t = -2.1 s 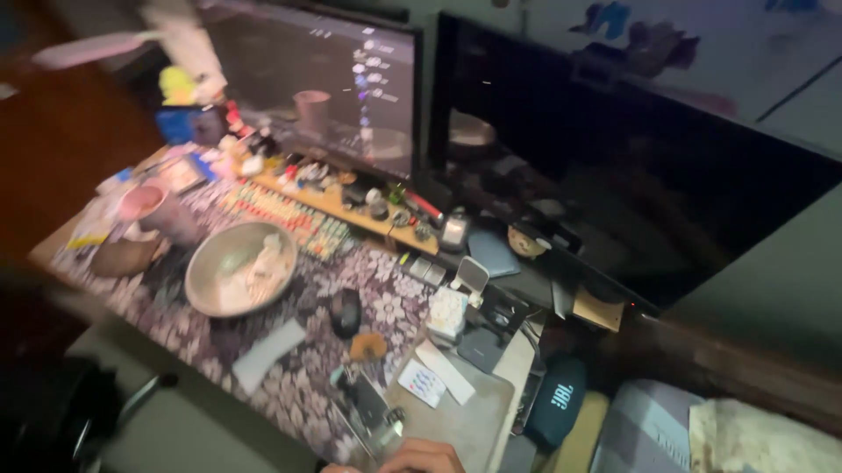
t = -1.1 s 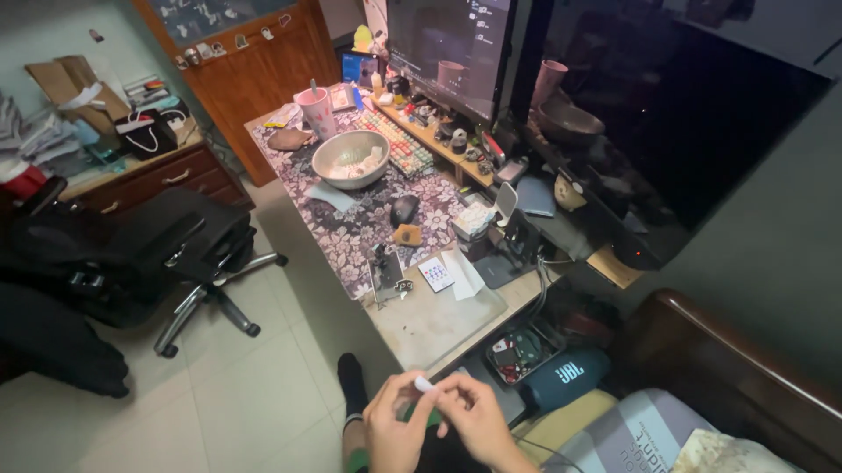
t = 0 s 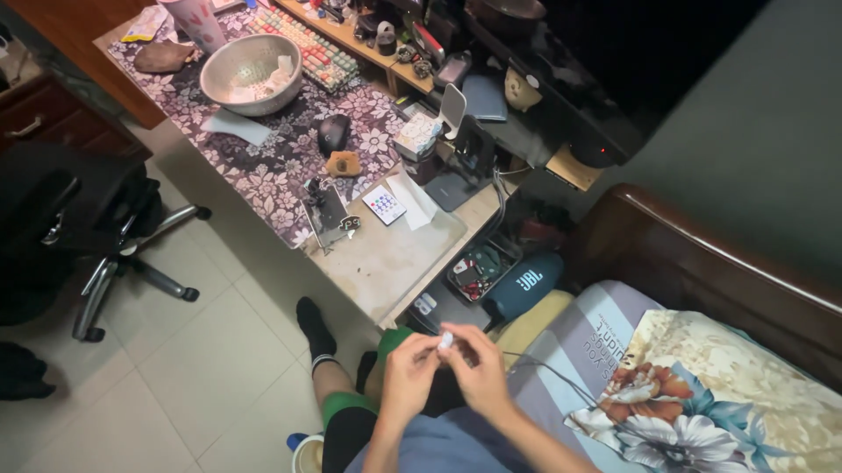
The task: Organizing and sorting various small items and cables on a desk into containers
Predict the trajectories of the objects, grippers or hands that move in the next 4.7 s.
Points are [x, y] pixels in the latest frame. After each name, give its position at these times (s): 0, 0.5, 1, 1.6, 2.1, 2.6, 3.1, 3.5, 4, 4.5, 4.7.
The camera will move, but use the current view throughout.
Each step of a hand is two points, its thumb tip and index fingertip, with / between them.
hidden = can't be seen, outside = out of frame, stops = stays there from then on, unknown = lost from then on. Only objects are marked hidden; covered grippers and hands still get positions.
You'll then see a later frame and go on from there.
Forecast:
white coiled strap: [446, 342] [452, 356] [550, 351] hidden hidden hidden hidden hidden [472, 353] [441, 206] [372, 253]
clear plastic box: [479, 271] [479, 271] [479, 271] [468, 288] [459, 308] [463, 364] [382, 372] [366, 276] [370, 262] [351, 262] [351, 262]
red and white packet: hidden hidden hidden hidden [490, 273] [511, 309] [422, 214] stops
green Christmas socks: [482, 264] [482, 264] [482, 264] [468, 282] [459, 297] [459, 361] [378, 367] [365, 274] [376, 253] [368, 247] [368, 247]
small flat black box: hidden hidden hidden [451, 306] [435, 323] [429, 389] [350, 405] [337, 311] [351, 279] stops
left hand: [442, 348]/[448, 340] [449, 363]/[453, 349] [464, 297]/[464, 298] [458, 314]/[451, 308] [437, 336]/[437, 328] [427, 412]/[417, 409] [358, 408]/[347, 392] [339, 336]/[334, 329] [352, 300]/[345, 305] [329, 297]/[326, 293] [344, 279]/[353, 268]
right hand: [442, 349]/[444, 323] [454, 351]/[451, 340] [555, 346]/[553, 337] [570, 366]/[563, 360] [498, 344]/[491, 346] [520, 303]/[521, 303] [486, 223]/[497, 210] [474, 347]/[478, 339] [474, 354]/[479, 354] [448, 218]/[445, 221] [386, 256]/[384, 258]

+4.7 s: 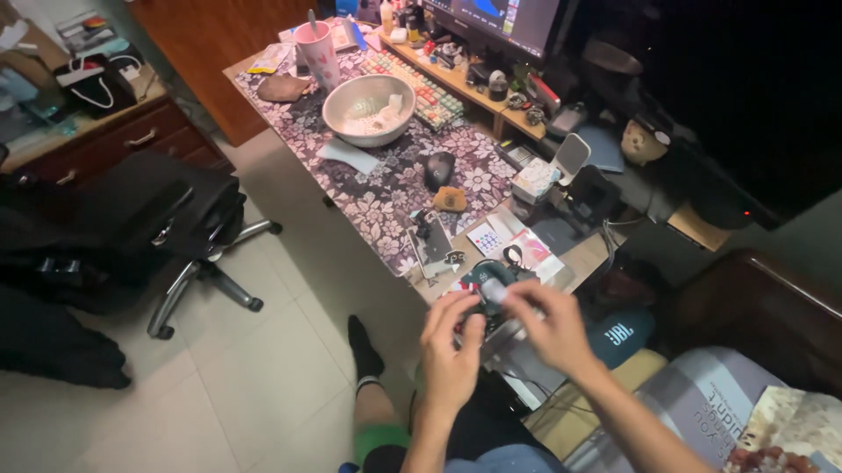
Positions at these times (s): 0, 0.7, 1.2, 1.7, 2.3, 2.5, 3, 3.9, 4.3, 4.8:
white coiled strap: [493, 290] [429, 324] [440, 313] [439, 297] [438, 235] hidden hidden hidden [433, 230] [433, 230]
green Christmas socks: [485, 279] [485, 279] [485, 279] [492, 271] [522, 214] [512, 238] [497, 241] [469, 193] [474, 178] [474, 178]
small flat black box: [464, 307] [464, 307] [464, 307] [455, 306] [450, 247] hidden hidden hidden [469, 253] [469, 253]
bundle of dark cables: hidden hidden hidden hidden [490, 292] [490, 292] [489, 293] [474, 222] [465, 217] [476, 215]
wooden-handled brush: hidden hidden hidden hidden hidden hidden hidden [495, 290] [508, 288] [464, 218]
left hand: [472, 315]/[477, 304] [412, 318]/[416, 312] [456, 308]/[459, 302] [469, 310]/[449, 291] [462, 255]/[446, 241] [464, 256]/[459, 236] [472, 276]/[459, 276] [459, 267]/[441, 249] [499, 318]/[487, 290] [458, 250]/[448, 247]
right hand: [510, 296]/[505, 297] [512, 246]/[512, 239] [504, 251]/[502, 245] [497, 251]/[494, 239] [560, 185]/[550, 179] [538, 204]/[552, 177] [493, 314]/[488, 270] [485, 223]/[473, 198] [486, 227]/[472, 201] [514, 265]/[512, 257]

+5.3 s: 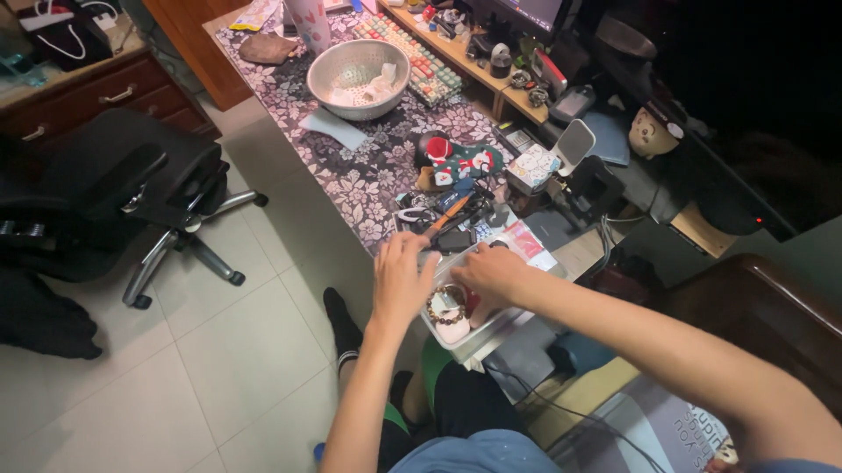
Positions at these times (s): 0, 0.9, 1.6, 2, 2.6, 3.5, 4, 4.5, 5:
red oblong case with white ring: [471, 300] [468, 276] [441, 264] [435, 268] [445, 281] [468, 305] [470, 304] [451, 309] [459, 313]
small dark clip: hidden hidden hidden hidden [473, 285] [540, 263] [523, 235] [493, 250] [485, 296]
left hand: [441, 259]/[430, 244] [450, 289]/[443, 282] [422, 277]/[424, 273] [413, 278]/[417, 276] [425, 281]/[425, 285] [452, 301]/[445, 291] stops
right hand: [479, 329]/[462, 282] [494, 260]/[482, 262] [492, 278]/[490, 266] [485, 304]/[480, 292] [482, 302]/[479, 298] [559, 267]/[550, 261] [541, 238]/[513, 204] [500, 260]/[475, 249] [488, 307]/[493, 295]

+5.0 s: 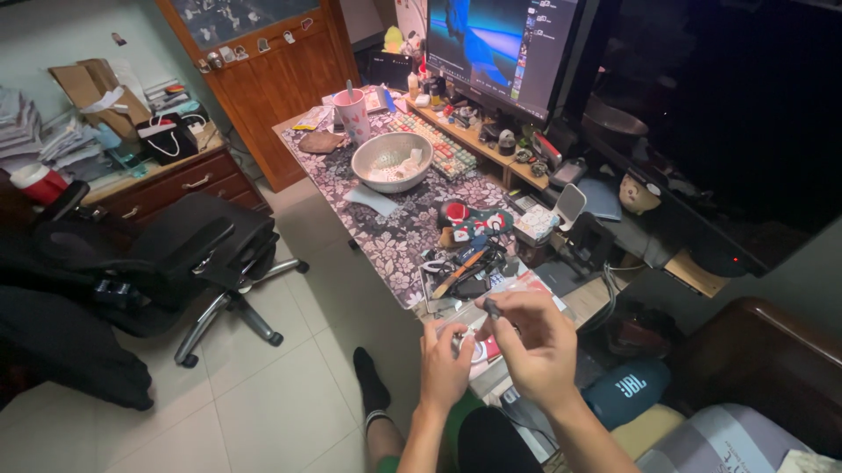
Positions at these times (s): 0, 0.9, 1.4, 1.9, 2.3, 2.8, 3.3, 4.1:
wooden-handled brush: [459, 273] [459, 273] [459, 271] [441, 245] [454, 251] stops
red oblong case with white ring: [480, 348] [486, 339] [492, 338] [490, 343] [490, 343] [496, 254] [487, 264] [489, 267]
small dark clip: [492, 309] [597, 242] [470, 287] hidden hidden hidden hidden hidden
pink earbud case: [476, 366] [476, 366] [476, 366] [476, 366] [476, 366] [476, 366] [476, 356] [440, 297]
brown bead bracelet: [464, 325] [464, 325] [464, 325] [464, 325] [464, 325] [464, 325] [480, 332] [454, 292]
left hand: [469, 339]/[467, 332] [466, 340]/[463, 329] [473, 342]/[468, 326] [437, 305]/[447, 305] [441, 288]/[452, 282] [478, 363]/[466, 331] [476, 374]/[463, 334] [459, 298]/[451, 289]
right hand: [495, 318]/[498, 307] [592, 248]/[602, 242] [475, 293]/[475, 284] [464, 271]/[460, 264] [483, 331]/[480, 315] [488, 270]/[492, 264] [485, 278]/[483, 269] [498, 328]/[495, 320]

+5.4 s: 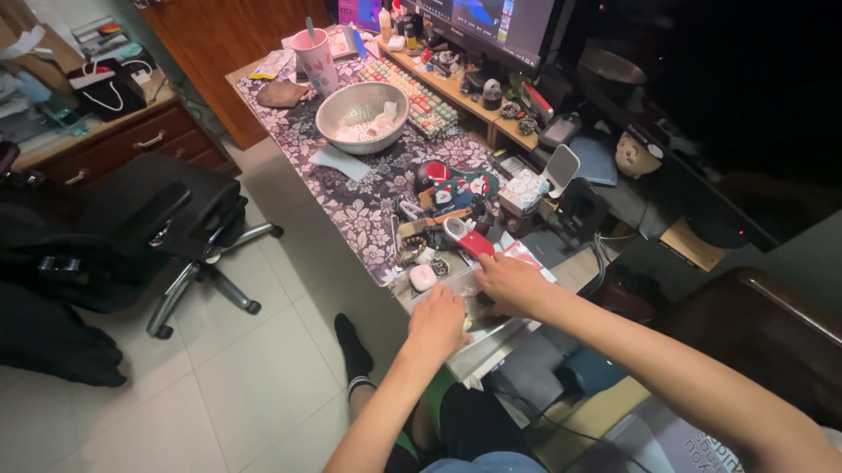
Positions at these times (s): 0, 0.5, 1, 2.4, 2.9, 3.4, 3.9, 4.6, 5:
black plastic mount: hidden [485, 288] [472, 219] hidden hidden hidden hidden hidden hidden
thin black cord with pendant: hidden hidden [486, 305] [492, 261] [469, 235] [457, 259] [455, 269] [483, 281] [479, 294]
left hand: [467, 340]/[456, 305] [463, 335]/[464, 308] [466, 318]/[467, 300] [446, 288]/[459, 273] [448, 274]/[455, 262] [475, 277]/[481, 259] [433, 275]/[453, 266] [477, 306]/[497, 279] [488, 298]/[499, 283]
right hand: [500, 309]/[484, 276] [489, 307]/[483, 290] [462, 232]/[458, 209] [485, 242]/[487, 240] [465, 207]/[468, 203] [450, 204]/[449, 205] [466, 179]/[466, 178] [456, 204]/[454, 202] [436, 250]/[436, 245]

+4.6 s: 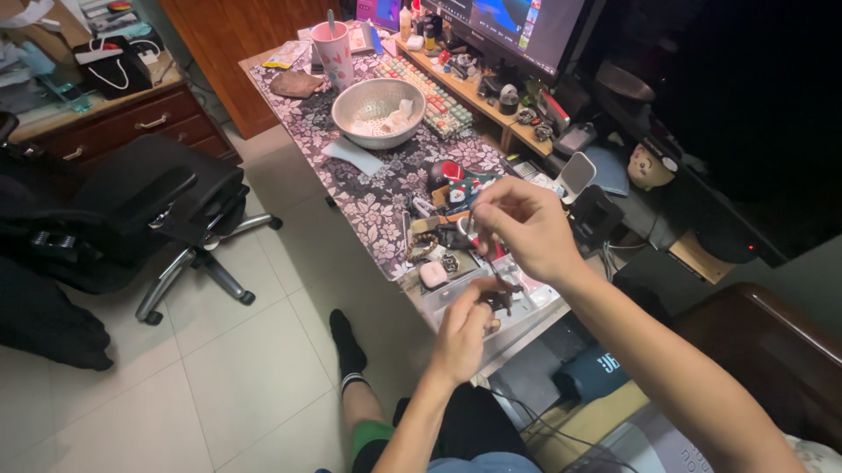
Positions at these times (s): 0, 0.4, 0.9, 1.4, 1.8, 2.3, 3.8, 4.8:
clear plastic box: [497, 313] [497, 313] [497, 313] [497, 313] [497, 313] [497, 313] [475, 319] [484, 315]
thin black cord with pendant: [497, 285] [493, 299] [485, 295] [473, 285] [497, 303] [488, 273] [457, 328] hidden
left hand: [488, 311]/[509, 285] [499, 303]/[511, 289] [486, 291]/[475, 303] [484, 278]/[468, 268] [455, 263]/[441, 271] [461, 285]/[455, 267] [417, 322]/[421, 308] [462, 335]/[458, 317]
right hand: [476, 207]/[474, 205] [457, 252]/[457, 247] [460, 269]/[456, 264] [484, 280]/[474, 278] [532, 276]/[522, 282] [501, 261]/[502, 259] [451, 314]/[459, 312] [500, 281]/[495, 276]

